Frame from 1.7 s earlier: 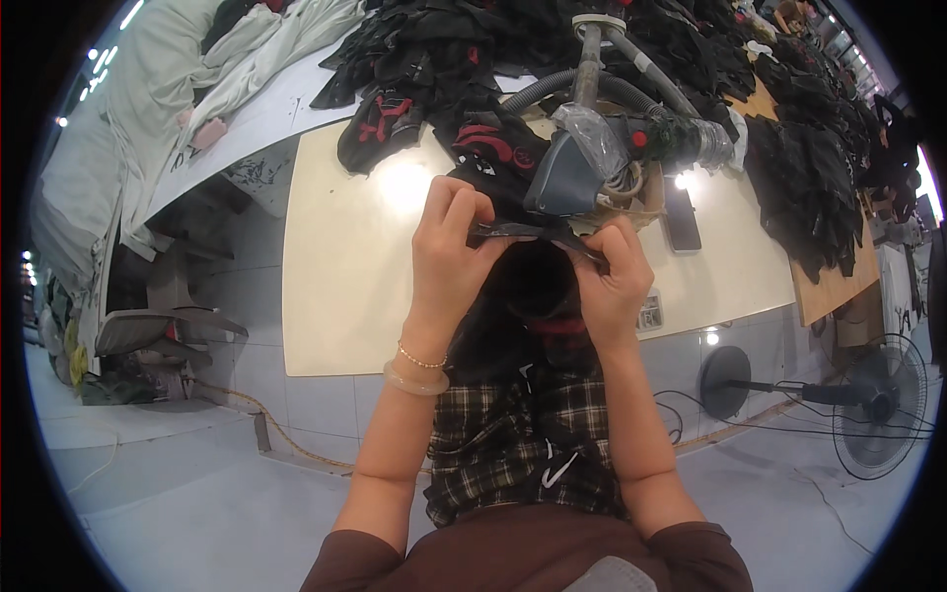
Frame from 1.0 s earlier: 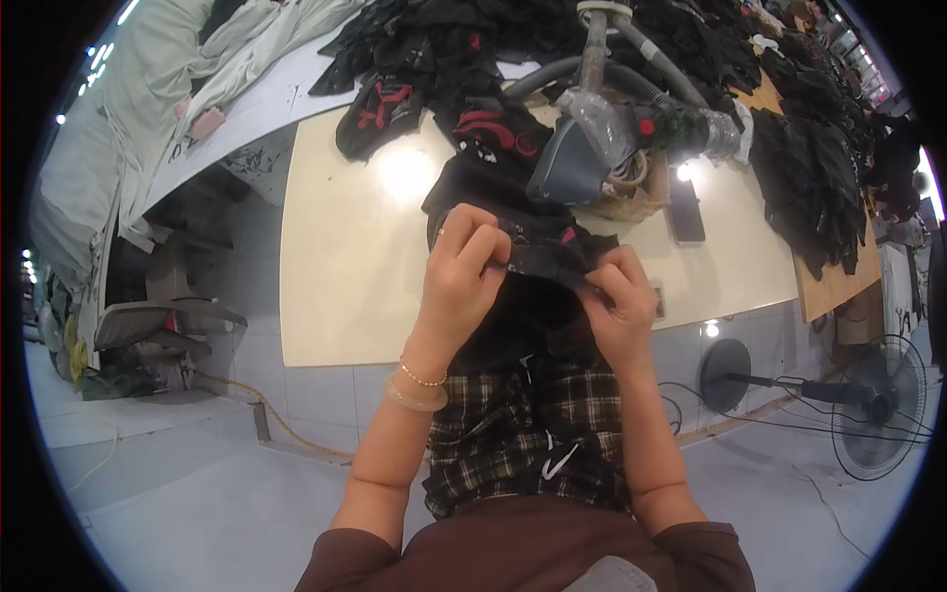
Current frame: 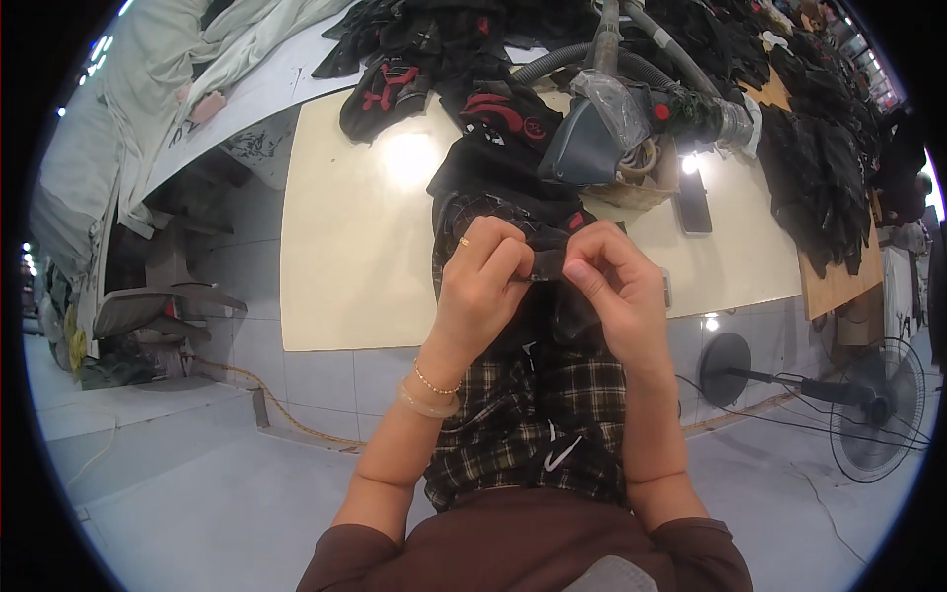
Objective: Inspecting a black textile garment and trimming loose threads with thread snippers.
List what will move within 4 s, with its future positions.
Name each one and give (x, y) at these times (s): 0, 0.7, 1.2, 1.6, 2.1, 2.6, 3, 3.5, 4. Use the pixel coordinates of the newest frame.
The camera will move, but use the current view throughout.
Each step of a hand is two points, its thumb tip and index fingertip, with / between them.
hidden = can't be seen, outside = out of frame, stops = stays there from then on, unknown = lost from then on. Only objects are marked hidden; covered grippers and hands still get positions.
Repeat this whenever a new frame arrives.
left hand: (512, 270)/(515, 264) (509, 261)/(509, 256) (515, 270)/(507, 258) (520, 263)/(511, 248) (500, 254)/(510, 239) (524, 226)/(530, 216) (525, 222)/(530, 210) (522, 232)/(527, 217) (521, 233)/(526, 219)
right hand: (565, 267)/(573, 269) (567, 232)/(561, 227) (558, 260)/(567, 252) (578, 245)/(581, 244) (589, 216)/(568, 223) (591, 208)/(570, 218) (584, 205)/(567, 215) stops

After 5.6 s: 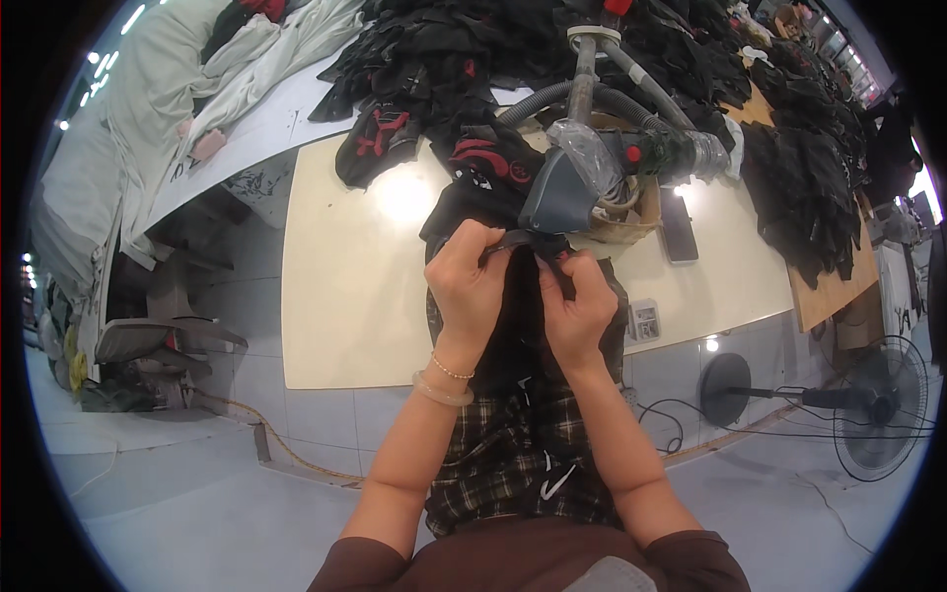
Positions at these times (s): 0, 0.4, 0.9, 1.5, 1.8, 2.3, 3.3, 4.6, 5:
black garment with red and white print: (522, 296) (525, 297) (527, 301) (532, 304) (532, 303) (529, 303) (542, 308) (530, 344) (532, 351)
left hand: (504, 242)/(494, 239) (508, 244)/(494, 252) (511, 250)/(496, 262) (515, 258)/(503, 263) (512, 277)/(500, 275) (510, 241)/(498, 244) (530, 387)/(522, 368) (483, 313)/(501, 311) (511, 330)/(524, 305)
right hand: (540, 265)/(558, 274) (543, 257)/(563, 264) (543, 251)/(565, 261) (553, 262)/(571, 267) (565, 275)/(581, 279) (553, 260)/(572, 274) (653, 312)/(648, 310) (516, 360)/(534, 341) (558, 317)/(561, 318)

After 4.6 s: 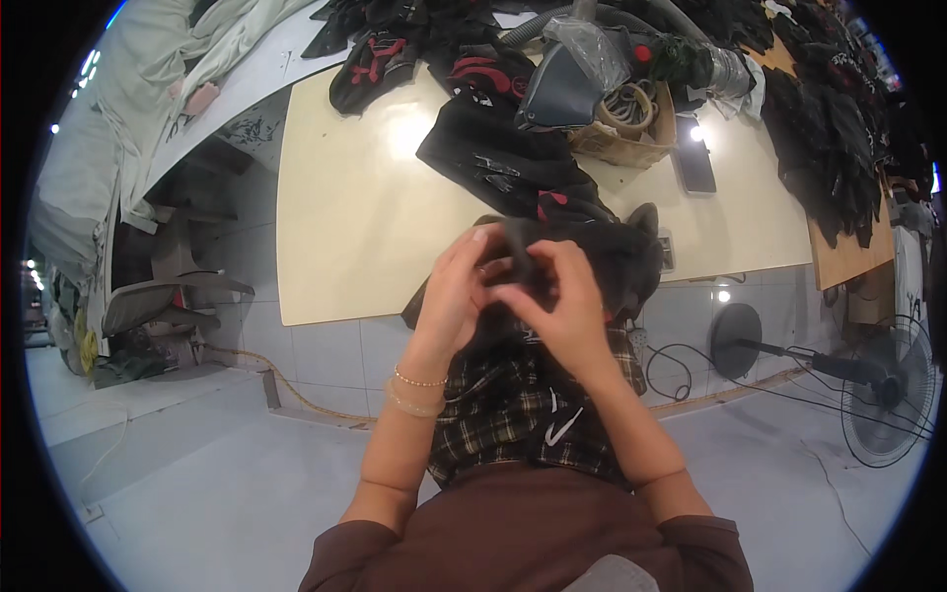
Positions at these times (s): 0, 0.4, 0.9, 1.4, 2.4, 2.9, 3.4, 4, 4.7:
black garment with red and white print: (533, 266) (534, 274) (547, 274) (550, 278) (549, 261) (539, 254) (539, 260) (539, 259) (540, 248)
left hand: (481, 232)/(502, 231) (512, 249)/(526, 224) (519, 257)/(523, 240) (543, 274)/(539, 266) (533, 249)/(531, 225) (527, 198)/(528, 182) (524, 200)/(518, 198) (528, 192)/(522, 180) (519, 149)/(510, 146)
right hand: (517, 283)/(537, 262) (564, 237)/(567, 239) (572, 260)/(568, 247) (569, 270)/(567, 243) (624, 212)/(604, 214) (559, 211)/(555, 188) (552, 217)/(554, 200) (549, 192)/(550, 182) (546, 154)/(564, 159)

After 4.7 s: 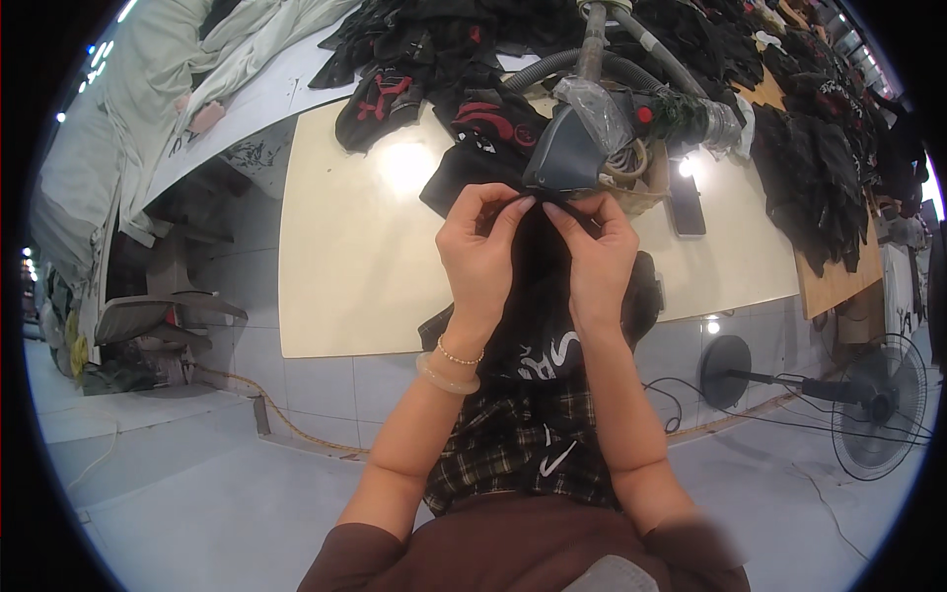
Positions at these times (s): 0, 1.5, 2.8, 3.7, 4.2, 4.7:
black garment with red and white print: (540, 296) (545, 301) (546, 325) (538, 304) stops
left hand: (523, 201)/(515, 197) (495, 266)/(484, 275) (454, 307)/(456, 290) (502, 218)/(501, 238) (519, 238)/(518, 216) (519, 235)/(520, 219)
right hand: (549, 206)/(565, 211) (601, 274)/(607, 256) (613, 321)/(607, 311) (549, 259)/(552, 227) (539, 227)/(536, 225) (551, 216)/(552, 214)

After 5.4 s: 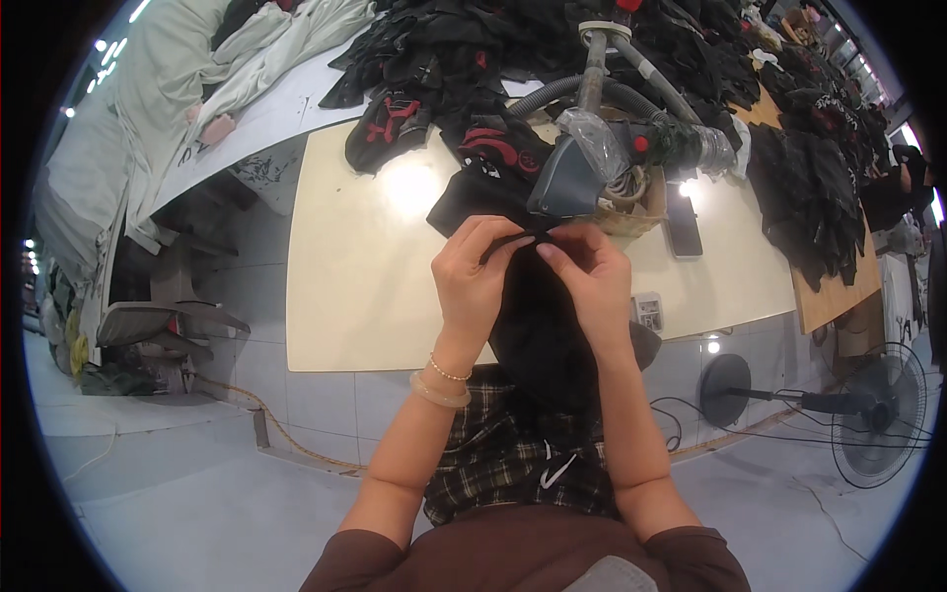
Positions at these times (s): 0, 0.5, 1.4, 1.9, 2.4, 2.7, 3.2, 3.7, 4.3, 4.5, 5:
left hand: (517, 242)/(515, 232) (518, 230)/(510, 225) (518, 224)/(494, 230) (518, 233)/(500, 239) (523, 258)/(535, 259) (549, 292)/(548, 279) (529, 259)/(525, 251) (527, 232)/(519, 229) (532, 247)/(524, 233) (539, 278)/(530, 250) (543, 279)/(533, 255)
right hand: (546, 244)/(549, 239) (550, 233)/(577, 254) (548, 232)/(577, 253) (552, 229)/(581, 254) (552, 256)/(563, 245) (569, 241)/(573, 251) (580, 228)/(559, 245) (547, 229)/(551, 239) (572, 247)/(581, 246) (585, 262)/(589, 265) (580, 264)/(587, 263)

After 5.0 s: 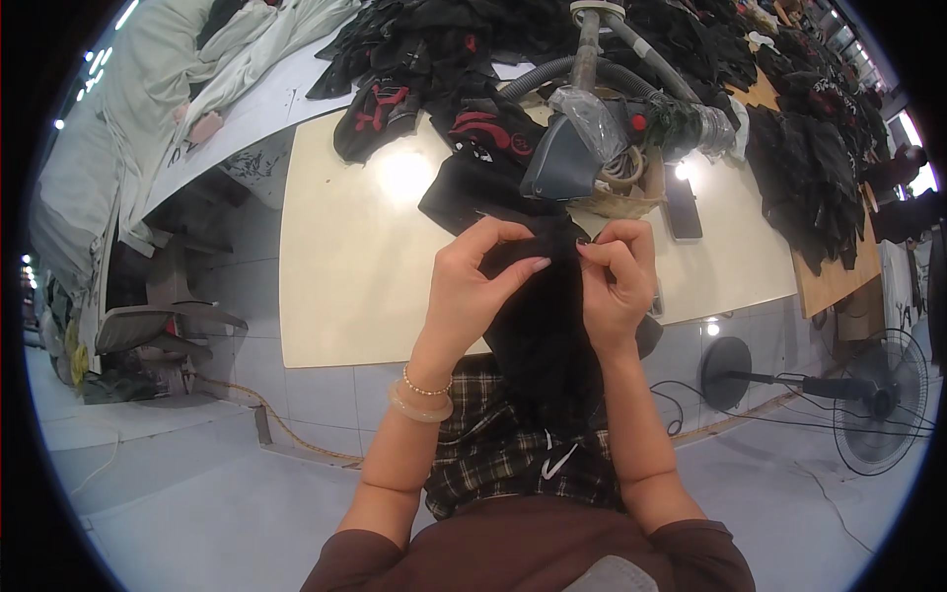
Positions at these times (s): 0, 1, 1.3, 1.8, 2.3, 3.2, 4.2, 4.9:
left hand: (538, 265)/(527, 241) (535, 257)/(538, 249) (534, 262)/(535, 255) (531, 266)/(530, 256) (526, 261)/(524, 251) (524, 265)/(533, 263) (526, 264)/(521, 263) (500, 235)/(509, 254)
right hand: (577, 250)/(584, 248) (553, 256)/(560, 249) (559, 254)/(564, 251) (553, 256)/(556, 248) (572, 246)/(567, 241) (555, 258)/(556, 263) (544, 282)/(548, 275) (545, 280)/(549, 277)

